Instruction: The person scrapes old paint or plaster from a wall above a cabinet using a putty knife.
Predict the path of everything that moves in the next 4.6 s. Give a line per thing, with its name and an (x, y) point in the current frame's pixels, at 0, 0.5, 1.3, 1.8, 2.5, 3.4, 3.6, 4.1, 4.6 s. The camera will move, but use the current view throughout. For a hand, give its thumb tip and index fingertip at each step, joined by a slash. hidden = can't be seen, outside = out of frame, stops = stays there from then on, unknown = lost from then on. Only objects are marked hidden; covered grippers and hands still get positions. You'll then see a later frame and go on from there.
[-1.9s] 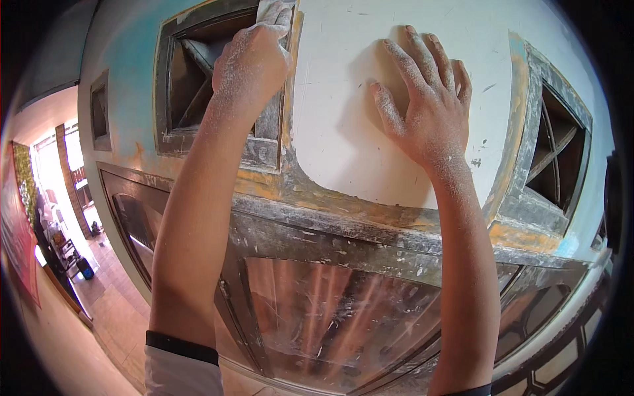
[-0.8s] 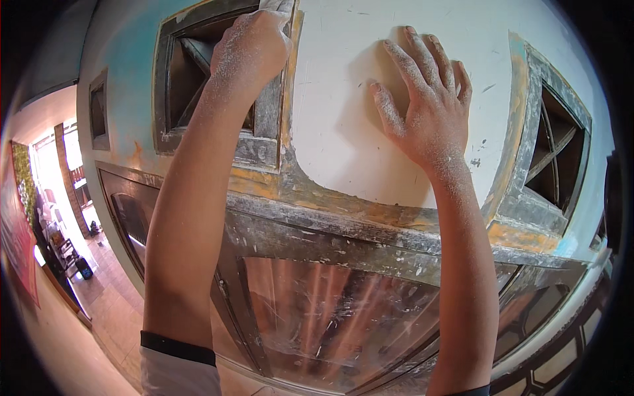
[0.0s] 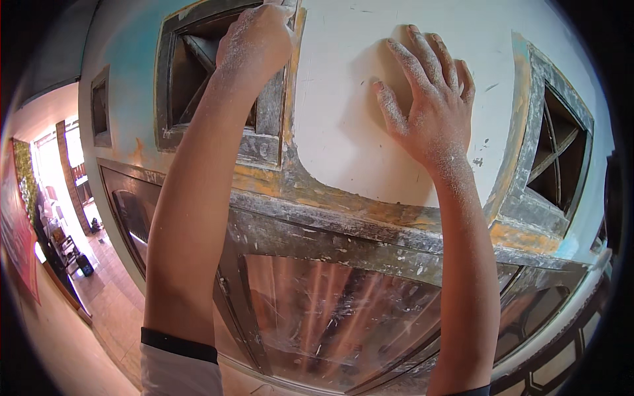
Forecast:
metal putty knife: (280, 4) (281, 3) (279, 19) (282, 22) (284, 10) (284, 10) (279, 26) (281, 23) (286, 4)
left hand: (281, 34)/(280, 12) (280, 41)/(276, 16) (281, 55)/(280, 32) (285, 64)/(280, 41) (285, 51)/(280, 27) (284, 42)/(280, 23) (280, 65)/(279, 43) (284, 58)/(282, 37) (284, 37)/(278, 17)

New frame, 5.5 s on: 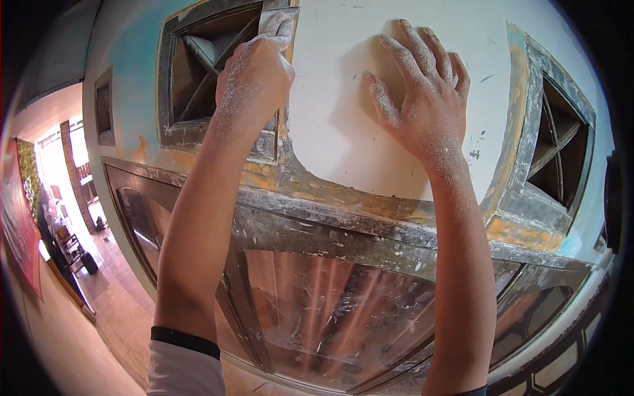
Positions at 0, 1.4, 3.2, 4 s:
left hand: (282, 71)/(274, 49) (277, 63)/(274, 43) (284, 47)/(278, 37) (284, 58)/(278, 45)

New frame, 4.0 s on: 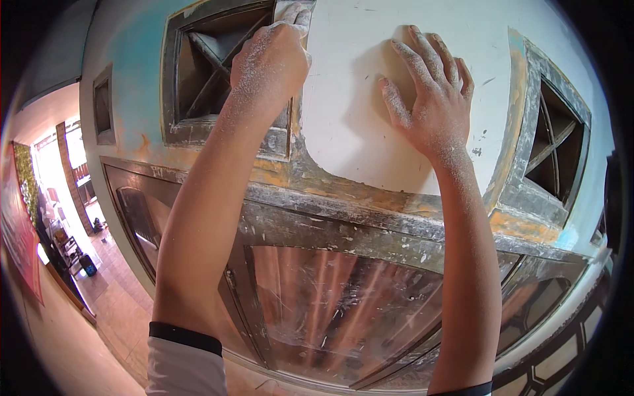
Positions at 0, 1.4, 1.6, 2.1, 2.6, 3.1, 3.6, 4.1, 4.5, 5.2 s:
metal putty knife: (292, 18) outside (293, 13) (297, 11) outside (288, 64) (284, 166) (297, 130) (306, 116) (309, 121)
left hand: (294, 56)/(288, 43) (295, 34)/(292, 24) (295, 52)/(292, 33) (298, 41)/(297, 31) (298, 35)/(296, 25) (281, 99)/(290, 60) (280, 202)/(292, 163) (292, 180)/(307, 140) (300, 165)/(316, 123) (304, 159)/(319, 120)

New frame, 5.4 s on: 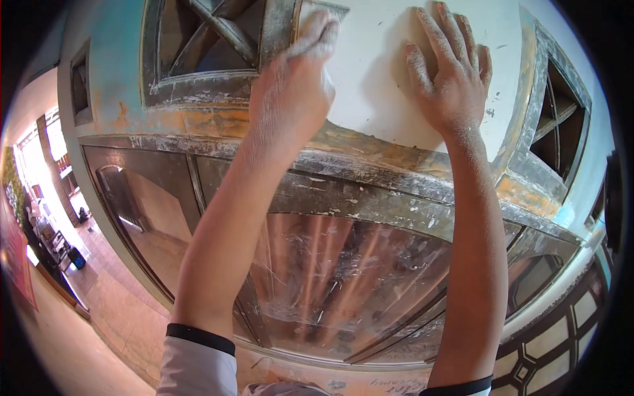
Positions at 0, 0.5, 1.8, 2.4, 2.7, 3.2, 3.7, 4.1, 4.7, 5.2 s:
metal putty knife: (319, 24) hidden hidden (315, 108) (319, 55) (340, 41) (331, 65) (308, 148) (306, 137) (316, 140)
left hand: (314, 71)/(327, 32) (311, 23)/outside outside (306, 150)/(322, 105) (311, 112)/(327, 66) (327, 102)/(336, 61) (315, 130)/(332, 87) (299, 196)/(318, 149) (292, 183)/(320, 140) (298, 187)/(326, 148)
right hand: (420, 53)/(429, 12) (418, 60)/(427, 20) (412, 60)/(417, 22) (417, 58)/(419, 20) (421, 61)/(427, 23) (429, 67)/(436, 30) unknown

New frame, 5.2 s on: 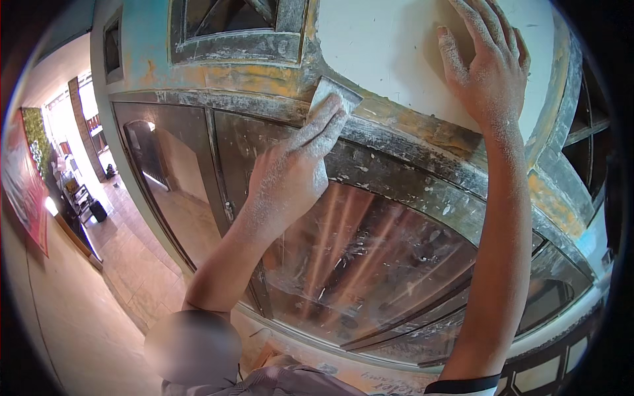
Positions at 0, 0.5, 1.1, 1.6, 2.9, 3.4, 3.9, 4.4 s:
metal putty knife: (331, 102) (347, 106) (341, 98) (330, 95) (321, 76) (320, 72) (319, 69) (315, 64)
left hand: (308, 147)/(341, 110) (326, 154)/(357, 114) (321, 150)/(353, 110) (310, 145)/(339, 105) (284, 118)/(323, 86) (276, 113)/(318, 81) (275, 112)/(320, 79) (265, 98)/(312, 74)
right hand: (455, 37)/(463, 1) (455, 37)/(463, 2) (449, 48)/(460, 2) (438, 84)/(447, 39) (448, 87)/(458, 45) stops

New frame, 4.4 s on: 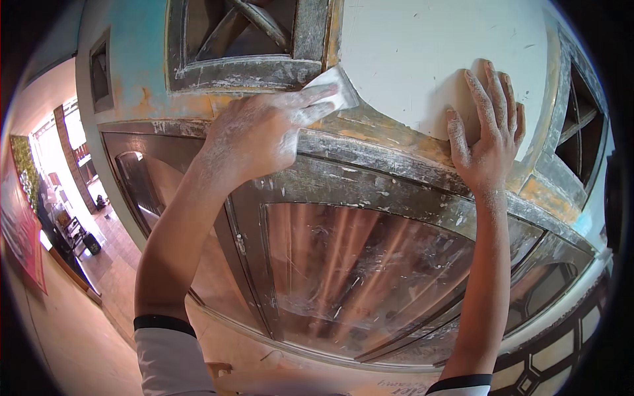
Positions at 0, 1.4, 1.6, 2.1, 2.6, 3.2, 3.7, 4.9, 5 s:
metal putty knife: (331, 91) (331, 86) (314, 87) (309, 82) (318, 74) (323, 55) (357, 74) (388, 96) (388, 96)
left hand: (282, 128)/(328, 102) (279, 121)/(323, 94) (271, 124)/(318, 95) (299, 132)/(321, 91) (311, 126)/(329, 77) (317, 109)/(335, 61) (346, 123)/(366, 84) (377, 145)/(398, 99) (377, 146)/(399, 99)

